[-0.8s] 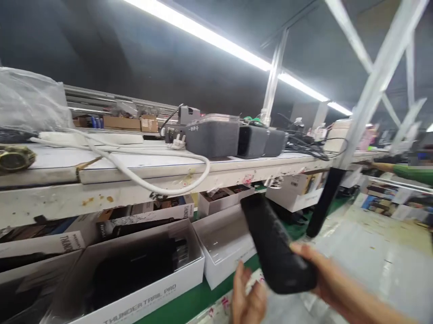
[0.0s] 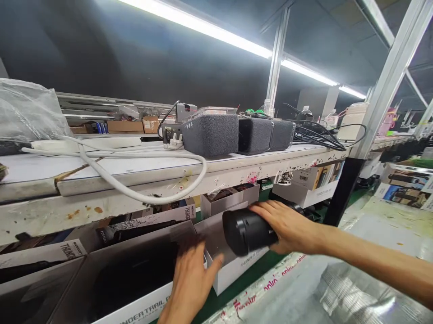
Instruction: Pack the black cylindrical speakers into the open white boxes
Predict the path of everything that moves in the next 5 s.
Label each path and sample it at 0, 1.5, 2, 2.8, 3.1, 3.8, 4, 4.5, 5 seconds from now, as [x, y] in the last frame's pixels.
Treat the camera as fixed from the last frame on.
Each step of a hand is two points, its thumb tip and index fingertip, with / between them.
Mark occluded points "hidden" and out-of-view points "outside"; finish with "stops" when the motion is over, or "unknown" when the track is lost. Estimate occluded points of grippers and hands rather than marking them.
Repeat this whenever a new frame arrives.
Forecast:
black cylindrical speaker: [260, 229] [228, 243] [237, 236] [229, 239] [228, 239] [216, 233] [218, 235] [225, 240] [223, 242]
clear plastic insert: hidden hidden [373, 297] [284, 222] [251, 210] [253, 216] [246, 221] [243, 223] [241, 233]
left hand: [219, 257]/[206, 236] [204, 269]/[204, 237] [237, 253]/[225, 231] [236, 254]/[228, 223] [230, 253]/[222, 219] [221, 237]/[211, 210] [222, 241]/[212, 211] [222, 255]/[219, 217] [229, 250]/[220, 226]
right hand: [272, 243]/[246, 211] [254, 222]/[260, 221] outside [291, 212]/[298, 225] [258, 195]/[266, 202] [262, 207]/[272, 213] [258, 209]/[266, 216] [245, 216]/[246, 207] [230, 239]/[229, 226]

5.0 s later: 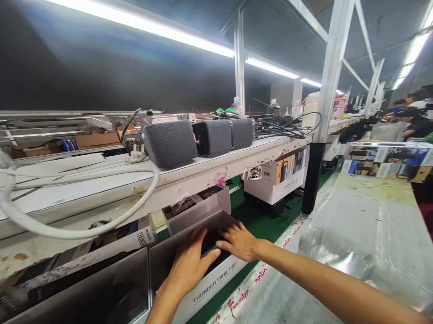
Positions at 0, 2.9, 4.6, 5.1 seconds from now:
black cylindrical speaker: [210, 248] [220, 234] stops
black cylindrical speaker: hidden [279, 212] [341, 205] [314, 206]
clear plastic insert: [229, 234] [210, 246] stops
open white box: [276, 184] [277, 181] [266, 192] [253, 218]
left hand: [215, 255]/[206, 232] [272, 192]/[249, 181] [254, 214]/[254, 203] [258, 235]/[255, 234]
right hand: [217, 243]/[216, 229] [277, 221]/[279, 221] [365, 200]/[377, 202] unknown

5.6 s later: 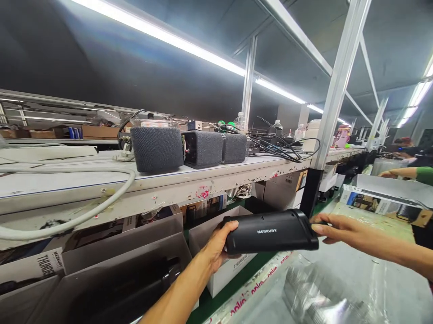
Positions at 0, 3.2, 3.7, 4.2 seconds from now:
black cylindrical speaker: [271, 232] hidden [213, 244] [200, 237]
right hand: [293, 237]/[293, 215] [339, 267]/[366, 295] unknown

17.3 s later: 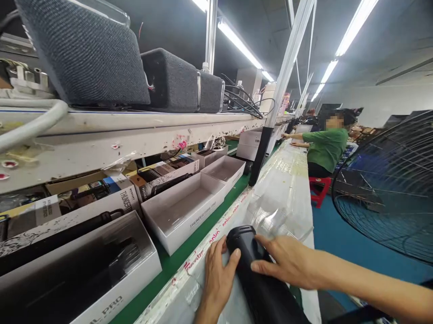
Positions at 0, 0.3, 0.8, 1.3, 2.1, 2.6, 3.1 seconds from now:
black cylindrical speaker: [262, 281] [254, 286] [209, 268] [215, 212] [168, 225] stops
left hand: [234, 249]/[225, 237] [234, 247]/[219, 239] [180, 241]/[215, 243] [170, 233]/[168, 218] [161, 256]/[158, 233] [140, 257]/[155, 248] [154, 250]/[152, 238]
right hand: [253, 263]/[253, 239] [259, 312]/[251, 255] [249, 280]/[230, 252] [214, 227]/[206, 185] [184, 221]/[156, 207] unknown

